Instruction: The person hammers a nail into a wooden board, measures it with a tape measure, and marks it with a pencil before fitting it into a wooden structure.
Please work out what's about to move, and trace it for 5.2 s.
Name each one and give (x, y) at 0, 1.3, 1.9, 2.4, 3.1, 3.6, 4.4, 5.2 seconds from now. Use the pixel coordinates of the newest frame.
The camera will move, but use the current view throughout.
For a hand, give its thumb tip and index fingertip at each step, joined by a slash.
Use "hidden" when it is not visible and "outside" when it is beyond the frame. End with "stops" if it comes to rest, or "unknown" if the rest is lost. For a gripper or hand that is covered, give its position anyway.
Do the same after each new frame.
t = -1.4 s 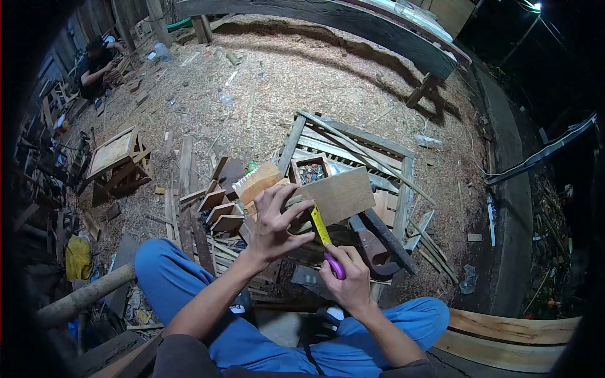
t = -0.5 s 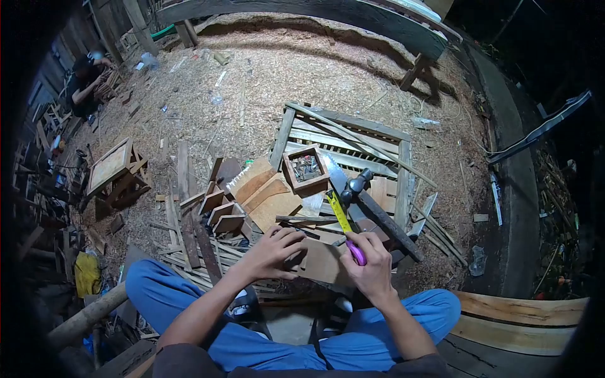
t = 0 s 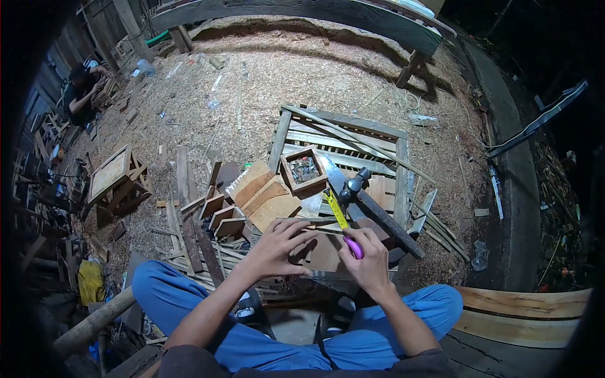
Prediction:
purple tape measure: (354, 248) (349, 244) (358, 248) (347, 258) (341, 256) (338, 256) stops
thin wooden stick: (312, 220) (299, 220) (292, 224) (285, 224) (288, 212) stops
left hand: (310, 267)/(317, 231) (290, 221)/(288, 215) (297, 221)/(297, 212) (297, 232)/(298, 218) (305, 224)/(300, 210) (304, 221)/(300, 208) (305, 223)/(300, 209) (301, 219)/(297, 204)
right hand: (343, 245)/(346, 230) (339, 241)/(342, 226) (345, 247)/(348, 228) (336, 261)/(334, 241) (329, 258)/(329, 238) (327, 259)/(328, 240) stops

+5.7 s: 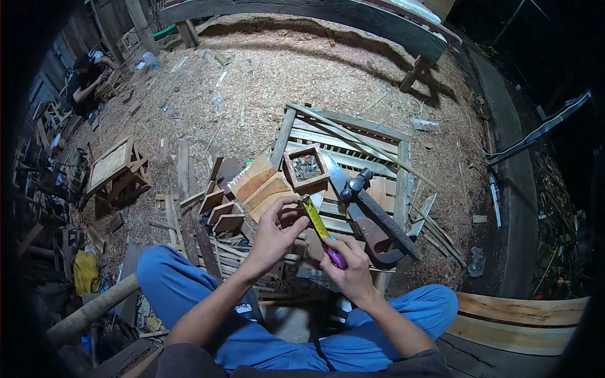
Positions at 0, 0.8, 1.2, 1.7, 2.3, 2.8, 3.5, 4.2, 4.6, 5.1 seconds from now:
thin wooden stick: (291, 208) (291, 208) (293, 211) (295, 215) (296, 221) (296, 223) (297, 223) (296, 222) stops
left hand: (308, 220)/(303, 201) (308, 223)/(300, 200) (308, 222)/(299, 203) (307, 222)/(301, 209) (304, 224)/(299, 212) (305, 224)/(300, 215) (306, 223)/(298, 216) (306, 222)/(296, 217) (302, 221)/(294, 221) (303, 215)/(288, 221)

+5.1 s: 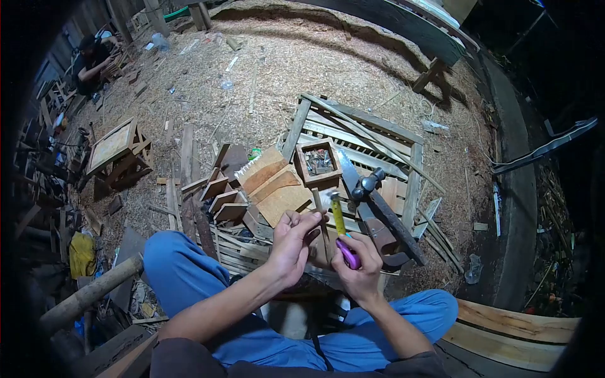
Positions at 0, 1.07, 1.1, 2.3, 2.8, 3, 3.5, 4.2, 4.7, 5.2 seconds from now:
wooden box with dowel pieces: (320, 248) (320, 248) (320, 248) (338, 213) (391, 201) (393, 210) stops
purple tape measure: (348, 255) (398, 209) (398, 208) (402, 203) hidden hidden hidden hidden hidden hidden
thin wooden stick: (304, 218) (314, 211) (315, 211) (285, 196) (294, 210) (293, 214) (273, 211) (294, 211) (306, 223) (302, 219)
black pencil: hidden hidden hidden hidden (320, 229) (320, 229) (306, 224) (361, 254) (348, 258) (342, 257)
left hand: (316, 214)/(299, 219) (331, 213)/(320, 210) (332, 213)/(319, 211) (298, 195)/(285, 197) (306, 208)/(294, 208) (304, 212)/(292, 212) (286, 209)/(275, 210) (309, 210)/(293, 210) (321, 221)/(311, 222) (321, 224)/(322, 218)
right hand: (336, 252)/(342, 236) (387, 207)/(397, 192) (387, 206)/(397, 191) (343, 250)/(359, 206) (378, 217)/(405, 191) (359, 224)/(372, 205) (312, 227)/(314, 224) (337, 249)/(351, 231) (333, 255)/(338, 243) (332, 253)/(337, 244)

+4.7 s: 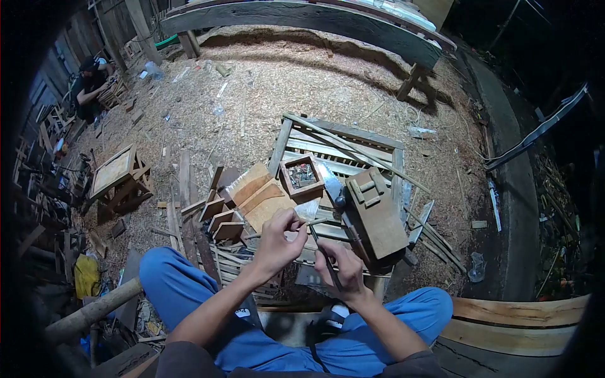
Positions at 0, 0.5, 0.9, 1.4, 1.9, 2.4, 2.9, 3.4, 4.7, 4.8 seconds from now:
thin wooden stick: (288, 230) (285, 226) (283, 226) (279, 221) (276, 221) (282, 225) stops

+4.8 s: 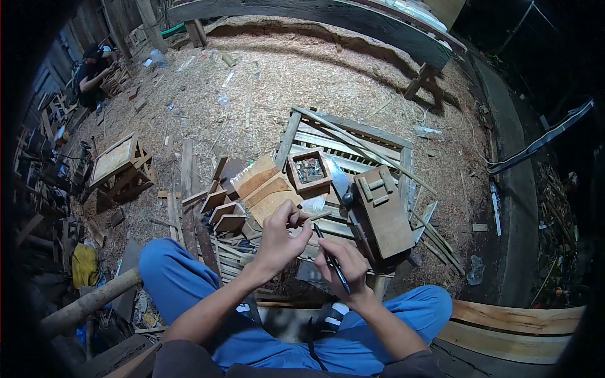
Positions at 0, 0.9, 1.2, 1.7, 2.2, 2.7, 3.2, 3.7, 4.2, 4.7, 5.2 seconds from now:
thin wooden stick: (290, 225) (291, 224) (289, 225) (296, 232) (289, 224) (296, 233) (298, 235) (298, 232) (294, 231) (296, 231) (290, 226)
left hand: (307, 222)/(293, 223) (305, 218)/(286, 218) (304, 217)/(284, 215) (308, 225)/(292, 220) (304, 215)/(285, 214) (309, 224)/(296, 220) (310, 225)/(301, 220) (310, 221)/(301, 215) (306, 219)/(298, 209) (309, 220)/(301, 209) (302, 214)/(296, 203)

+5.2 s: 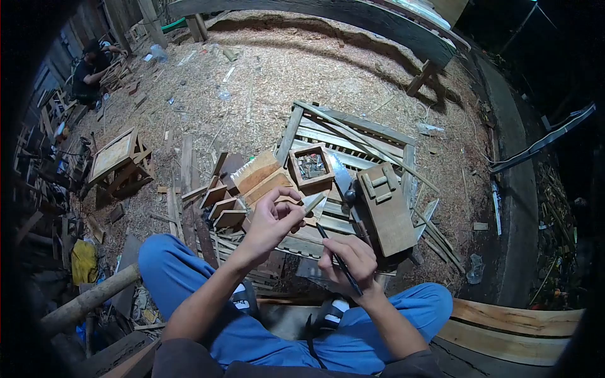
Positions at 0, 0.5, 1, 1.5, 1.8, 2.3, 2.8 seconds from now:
thin wooden stick: (291, 223) (299, 228) (299, 227) (283, 215) (269, 207) (288, 218) (305, 229)
black pencil: (339, 259) (339, 258) (339, 257) (330, 241) (324, 231) (322, 226) (322, 226)
left hand: (304, 211)/(298, 200) (312, 216)/(309, 205) (312, 215)/(309, 205) (297, 208)/(294, 196) (283, 199)/(281, 190) (307, 216)/(308, 210) (321, 235)/(319, 221)
right hand: (322, 252)/(325, 242) (327, 250)/(327, 239) (324, 249)/(327, 238) (321, 243)/(321, 225) (334, 240)/(327, 213) (357, 219)/(369, 189) (371, 224)/(399, 188)

